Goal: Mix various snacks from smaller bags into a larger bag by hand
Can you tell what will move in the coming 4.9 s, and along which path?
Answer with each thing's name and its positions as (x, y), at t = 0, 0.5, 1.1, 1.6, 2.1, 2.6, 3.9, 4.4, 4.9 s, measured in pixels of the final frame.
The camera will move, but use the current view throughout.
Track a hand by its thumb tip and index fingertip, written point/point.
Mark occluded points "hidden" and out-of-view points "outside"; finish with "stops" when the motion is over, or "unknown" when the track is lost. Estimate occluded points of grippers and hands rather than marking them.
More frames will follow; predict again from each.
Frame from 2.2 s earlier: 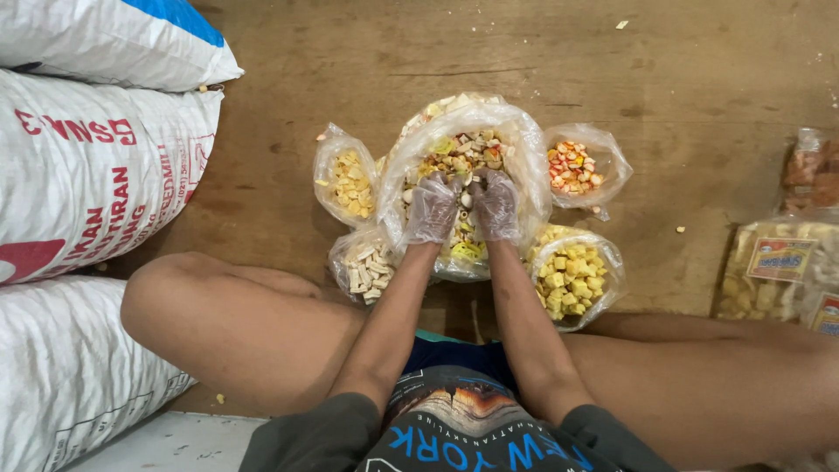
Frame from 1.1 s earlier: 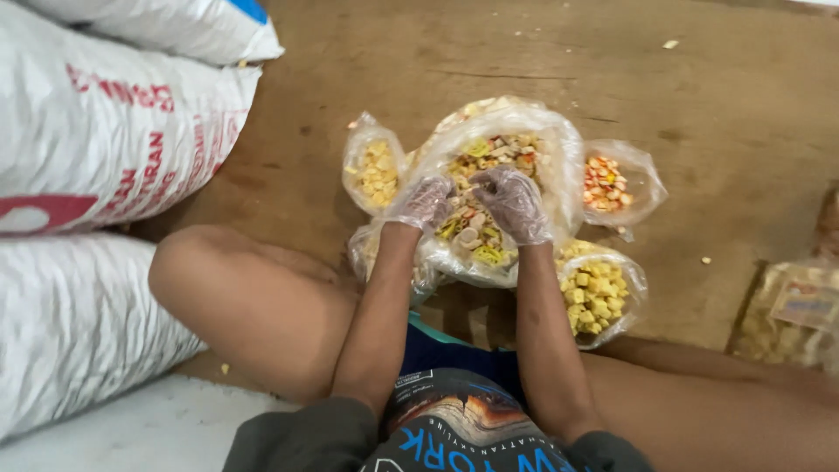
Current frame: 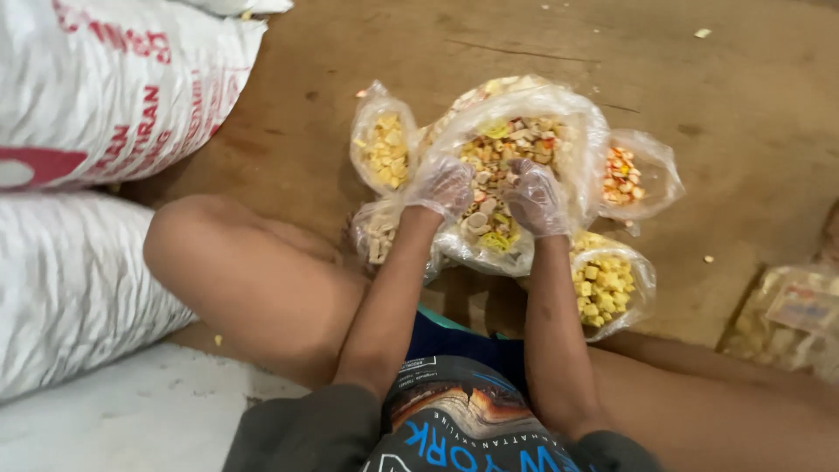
left hand: (457, 174)/(452, 174) (475, 172)/(472, 168) (478, 163)/(475, 156) (487, 157)/(485, 146) (504, 186)/(507, 160) (491, 196)/(499, 160) (500, 194)/(506, 190) (428, 210)/(435, 202) (405, 212)/(403, 211)
right hand: (484, 200)/(487, 175) (507, 207)/(521, 188) (497, 191)/(554, 166) (505, 158)/(538, 138) (504, 176)/(517, 150) (498, 199)/(538, 158) (507, 190)/(510, 183) (451, 210)/(455, 191) (438, 212)/(437, 196)

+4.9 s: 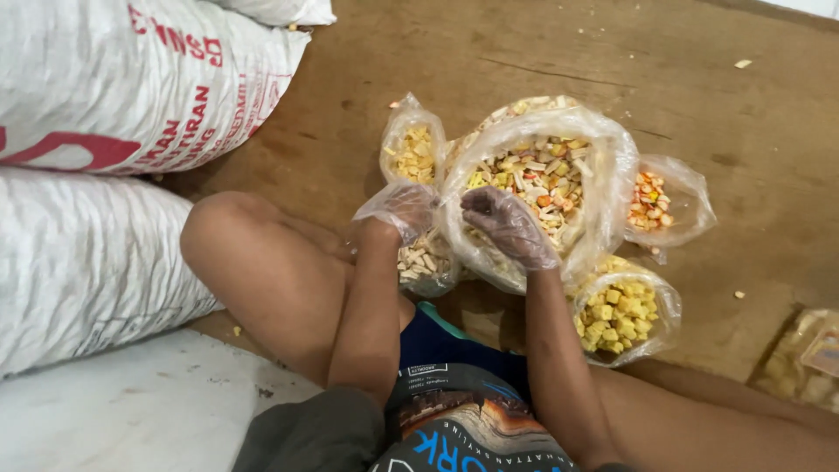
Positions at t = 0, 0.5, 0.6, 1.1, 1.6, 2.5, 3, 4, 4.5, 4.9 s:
left hand: (429, 217)/(427, 216) (519, 207)/(524, 194) (525, 202)/(530, 189) (513, 189)/(521, 175) (465, 193)/(471, 184) (482, 208)/(478, 207) (511, 197)/(505, 198) (494, 186)/(488, 191) (417, 162)/(416, 163) (459, 165)/(454, 167)
right hand: (461, 219)/(461, 204) (537, 203)/(540, 190) (533, 200)/(536, 186) (517, 185)/(520, 174) (488, 205)/(490, 191) (491, 225)/(495, 217) (535, 198)/(540, 201) (541, 186)/(543, 187) (442, 152)/(444, 145) (457, 165)/(462, 157)

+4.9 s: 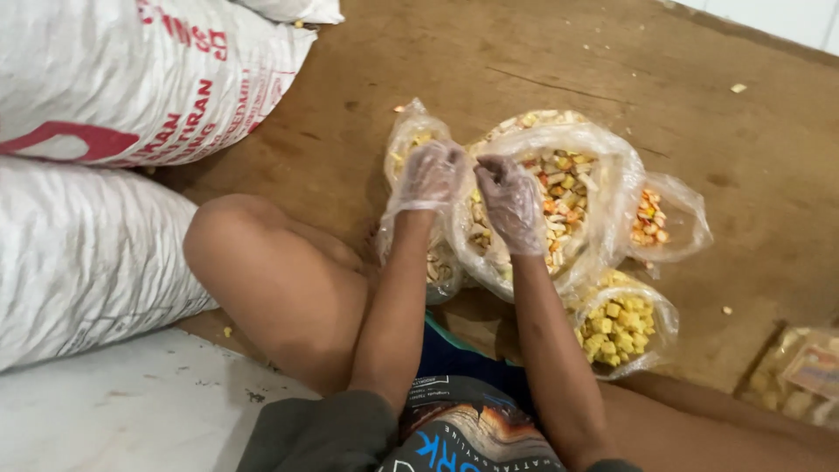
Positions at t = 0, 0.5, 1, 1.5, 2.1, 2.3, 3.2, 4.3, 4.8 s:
left hand: (473, 167)/(468, 168) (535, 202)/(530, 203) (489, 176)/(485, 179) (520, 184)/(515, 190) (453, 163)/(453, 164) (425, 153)/(423, 155) (526, 217)/(521, 199) (516, 195)/(503, 180) (516, 182)/(510, 178)
right hand: (477, 168)/(481, 160) (555, 228)/(552, 214) (516, 204)/(513, 206) (519, 207)/(523, 199) (473, 175)/(486, 172) (444, 147)/(455, 132) (524, 236)/(550, 228) (546, 204)/(582, 189) (574, 204)/(570, 195)

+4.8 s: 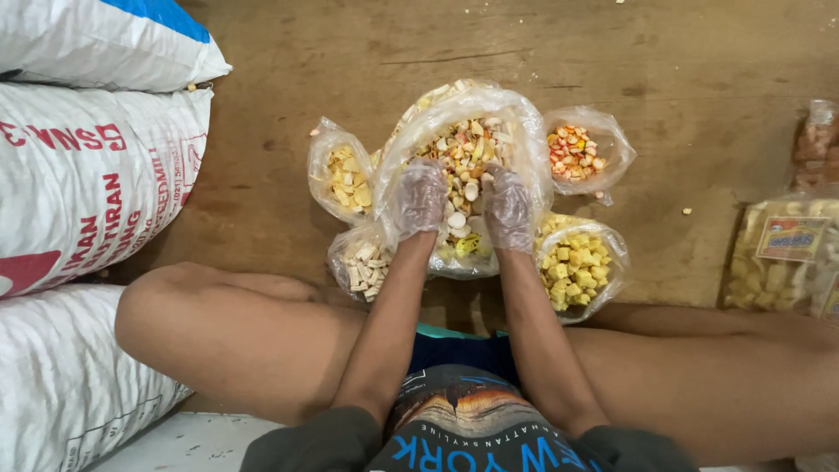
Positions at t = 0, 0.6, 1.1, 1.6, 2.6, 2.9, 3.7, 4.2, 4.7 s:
left hand: (437, 174)/(431, 172) (449, 166)/(447, 168) (459, 174)/(456, 178) (469, 183)/(460, 186) (582, 132)/(579, 135) (559, 141)/(566, 133) (447, 174)/(443, 171) (440, 157)/(433, 164) (445, 180)/(442, 180)
right hand: (495, 178)/(490, 170) (468, 179)/(472, 179) (479, 176)/(479, 176) (469, 180)/(467, 179) (642, 136)/(646, 132) (585, 136)/(584, 131) (453, 181)/(456, 175) (473, 162)/(481, 149) (462, 181)/(472, 173)

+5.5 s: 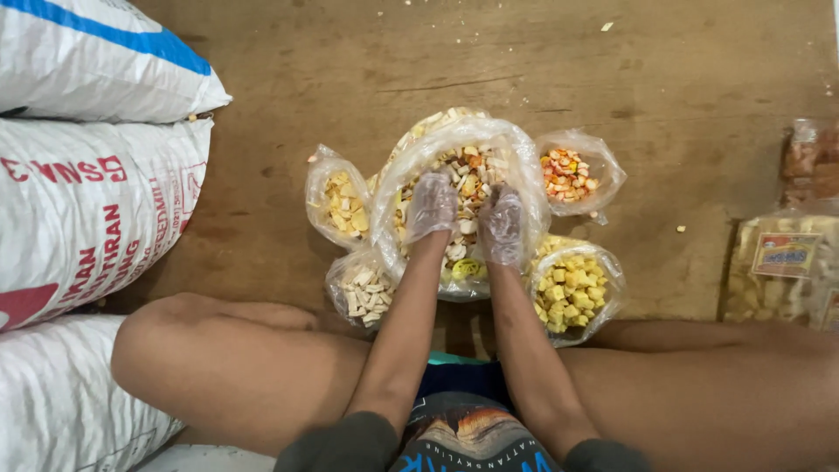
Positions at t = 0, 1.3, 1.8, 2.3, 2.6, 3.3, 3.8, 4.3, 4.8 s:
left hand: (424, 176)/(434, 166) (451, 201)/(445, 204) (465, 168)/(455, 172) (453, 182)/(453, 174) (448, 186)/(444, 170) (383, 224)/(377, 230) (340, 265)/(339, 268) (338, 253)/(333, 250) (333, 289)/(326, 284)
right hand: (487, 197)/(487, 191) (480, 193)/(481, 186) (492, 183)/(497, 170) (474, 169)/(484, 157) (469, 175)/(475, 167) (407, 231)/(406, 221) (365, 271)/(370, 254) (394, 323)/(426, 307) (408, 307)/(414, 293)

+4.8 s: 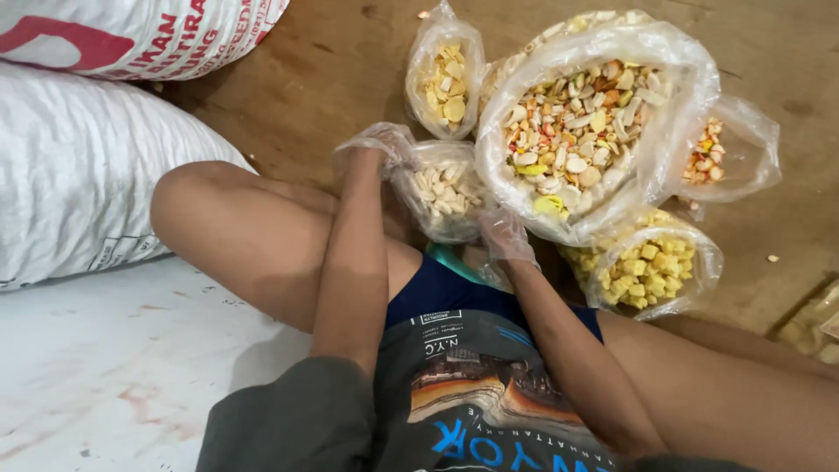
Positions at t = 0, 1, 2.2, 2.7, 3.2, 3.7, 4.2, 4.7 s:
small clear plastic bag of white crackers: (443, 190) (435, 192) (431, 181) (423, 188) (421, 179) stops
left hand: (422, 172)/(413, 164) (424, 176)/(421, 160) (433, 156)/(428, 161) (440, 157)/(436, 163) (524, 127)/(527, 127) (548, 124)/(548, 124) (616, 121)/(610, 121) (740, 126)/(760, 118)
right hand: (468, 220)/(477, 210) (466, 211)/(473, 197) (452, 188)/(459, 154) (465, 164)/(470, 157) (561, 141)/(566, 137) (554, 139)/(560, 139) (631, 123)/(633, 119) (805, 157)/(817, 152)

